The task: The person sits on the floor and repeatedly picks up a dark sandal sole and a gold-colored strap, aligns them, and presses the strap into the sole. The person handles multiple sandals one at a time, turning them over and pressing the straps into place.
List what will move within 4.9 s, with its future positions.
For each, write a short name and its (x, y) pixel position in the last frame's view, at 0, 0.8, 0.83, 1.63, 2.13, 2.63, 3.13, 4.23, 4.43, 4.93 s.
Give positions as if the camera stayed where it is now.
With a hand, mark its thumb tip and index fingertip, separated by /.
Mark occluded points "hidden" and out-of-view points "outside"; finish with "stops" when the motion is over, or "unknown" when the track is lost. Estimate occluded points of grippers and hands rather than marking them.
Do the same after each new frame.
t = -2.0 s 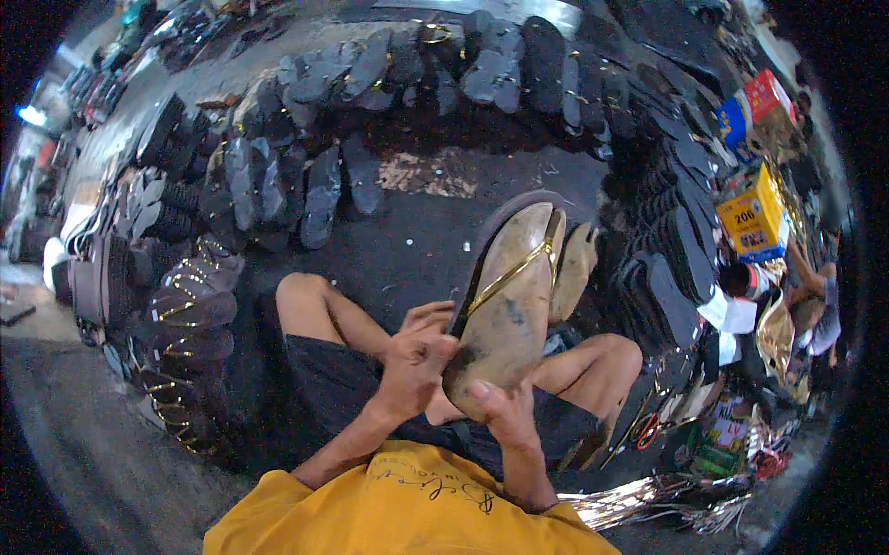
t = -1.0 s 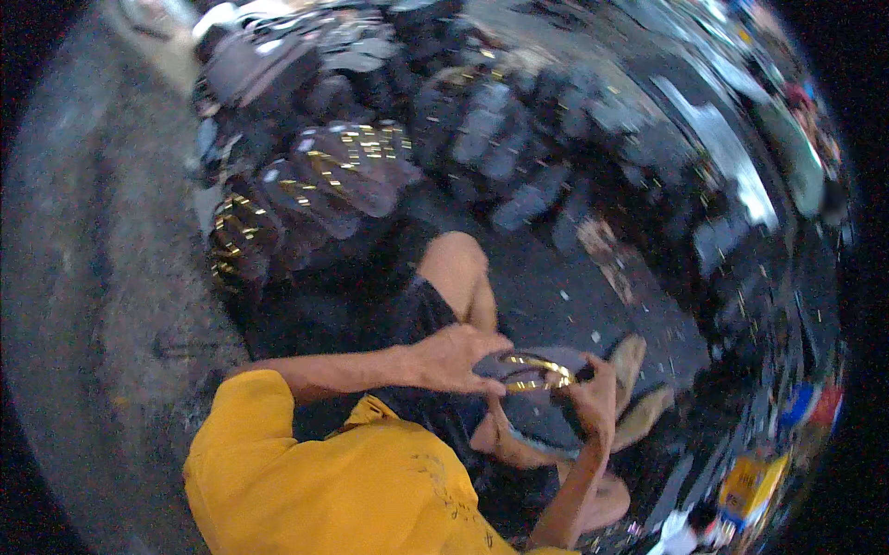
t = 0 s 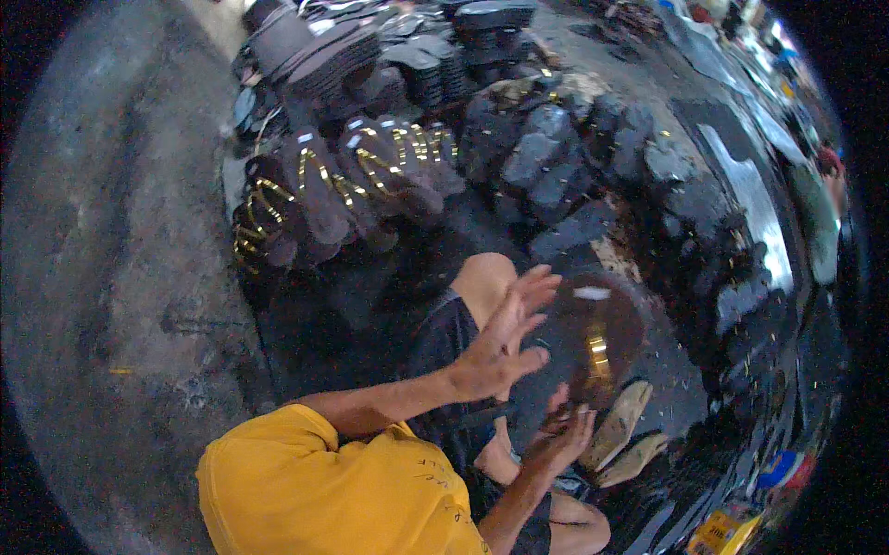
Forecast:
dark sandal with gold strap: (597, 344) (631, 497) (630, 495) (613, 383) (627, 325) (635, 385) (589, 392) (641, 424) (631, 429) (643, 428)
wooden shoe last: (632, 459) (632, 459) (632, 459) (629, 452) (573, 424) (593, 402) (537, 386) (586, 413) (585, 437) (591, 430)
left hand: (537, 351)/(539, 288) (570, 481)/(609, 478) (566, 477)/(602, 478) (639, 307)/(646, 292) (615, 292)/(634, 243) (630, 356)/(639, 330) (546, 367)/(543, 374) (591, 429)/(584, 392) (575, 416)/(568, 403) (563, 421)/(558, 428)
right hand: (584, 408)/(585, 398) (570, 489)/(614, 474) (570, 489)/(614, 475) (607, 453)/(634, 464) (570, 463)/(575, 442) (557, 450)/(597, 440) (535, 441)/(549, 415) (542, 454)/(596, 449) (550, 490)/(590, 444) (545, 485)/(620, 461)

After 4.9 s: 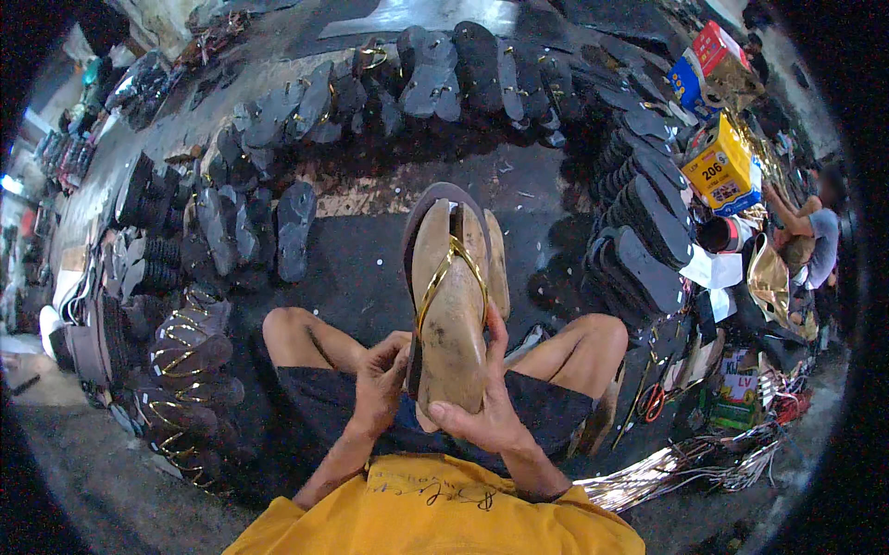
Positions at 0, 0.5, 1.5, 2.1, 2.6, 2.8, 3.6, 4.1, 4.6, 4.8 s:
dark sandal with gold strap: (420, 284) (407, 267) (313, 311) (214, 502) hidden hidden hidden hidden hidden hidden
dark sandal with gold strap: (293, 230) (293, 230) (293, 230) (357, 205) (390, 338) (438, 351) (377, 284) (314, 256) (342, 283) (358, 284)
wooden shoe last: (450, 312) (431, 296) (528, 246) (528, 246) (528, 246) (528, 246) (540, 248) (440, 331) (388, 306) (394, 303)
left hand: (409, 344)/(424, 348) (394, 300)/(424, 294) (334, 382)/(317, 362) (213, 506)/(211, 512) (393, 353)/(396, 329) (441, 375)/(429, 337) (367, 255)/(385, 214) (271, 240)/(247, 222) (350, 262)/(338, 234) (342, 262)/(360, 247)
right hand: (427, 410)/(488, 303) (415, 377)/(469, 287) (320, 300)/(307, 225) (395, 210)/(397, 200) (450, 334)/(446, 289) (457, 362)/(464, 335) (521, 282)/(555, 247) (486, 355)/(475, 339) (426, 356)/(439, 316) (421, 357)/(436, 314)

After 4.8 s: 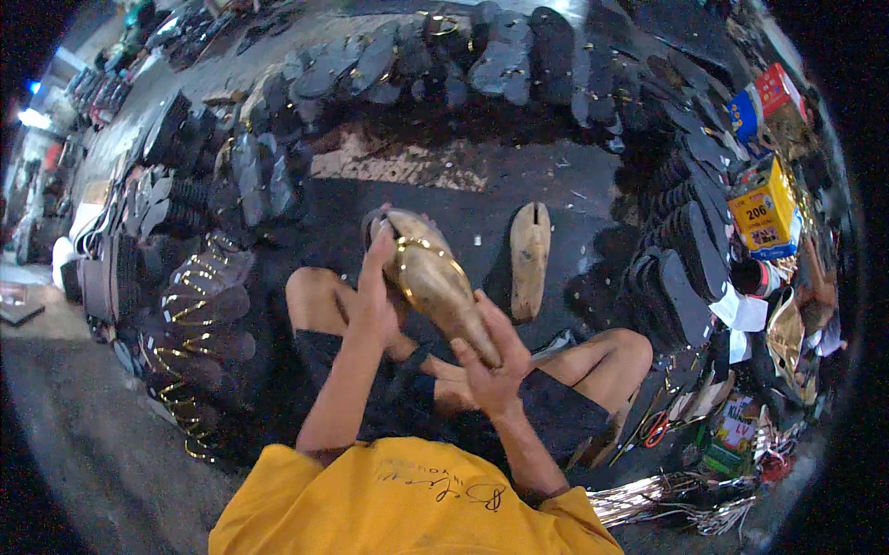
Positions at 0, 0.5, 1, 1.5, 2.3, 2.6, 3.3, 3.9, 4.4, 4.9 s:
dark sandal with gold strap: (403, 259) (458, 313) (476, 317) (471, 287) (469, 252) (450, 256) (507, 346) (152, 391) (181, 403) (181, 403)
dark sandal with gold strap: (250, 178) (250, 178) (250, 178) (250, 178) (250, 178) (250, 178) (250, 178) (250, 178) (322, 136) (431, 344)
wooden shoe last: (438, 284) (419, 330) (457, 350) (499, 320) (494, 278) (474, 288) (534, 271) (577, 258) stops
left hand: (388, 232)/(407, 219) (371, 303)/(427, 312) (452, 400)/(449, 319) (443, 333)/(442, 317) (451, 308)/(464, 307) (438, 278)/(473, 283) (482, 374)/(530, 378) (178, 412)/(173, 414) (206, 387)/(183, 386) (429, 355)/(436, 329)
right hand: (453, 344)/(477, 303) (471, 340)/(450, 354) (468, 367)/(449, 354) (472, 414)/(508, 313) (459, 364)/(527, 278) (453, 363)/(527, 288) (502, 298)/(518, 202) (281, 216)/(249, 196) (413, 174)/(422, 159) (474, 350)/(473, 311)

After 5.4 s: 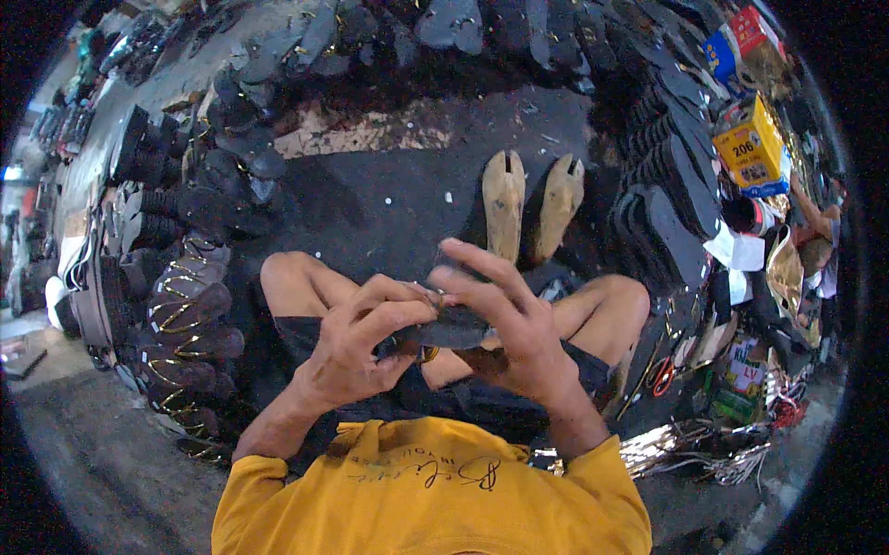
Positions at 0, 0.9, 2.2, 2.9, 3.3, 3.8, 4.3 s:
dark sandal with gold strap: (444, 322) (324, 217) (502, 282) (425, 294) (437, 210) (341, 216) (288, 316)
wooden shoe last: (503, 208) (414, 299) (475, 324) (479, 298) (462, 234) (456, 250) (432, 207)
left hand: (411, 338)/(430, 313) (301, 180)/(295, 145) (445, 399)/(417, 289) (412, 331)/(410, 342) (410, 270)/(418, 257) (318, 244)/(307, 233) (294, 366)/(279, 340)
right hand: (448, 335)/(449, 286) (459, 364)/(447, 306) (455, 354)/(438, 358) (508, 378)/(465, 310) (423, 328)/(500, 232) (453, 292)/(491, 236) (323, 276)/(294, 231)

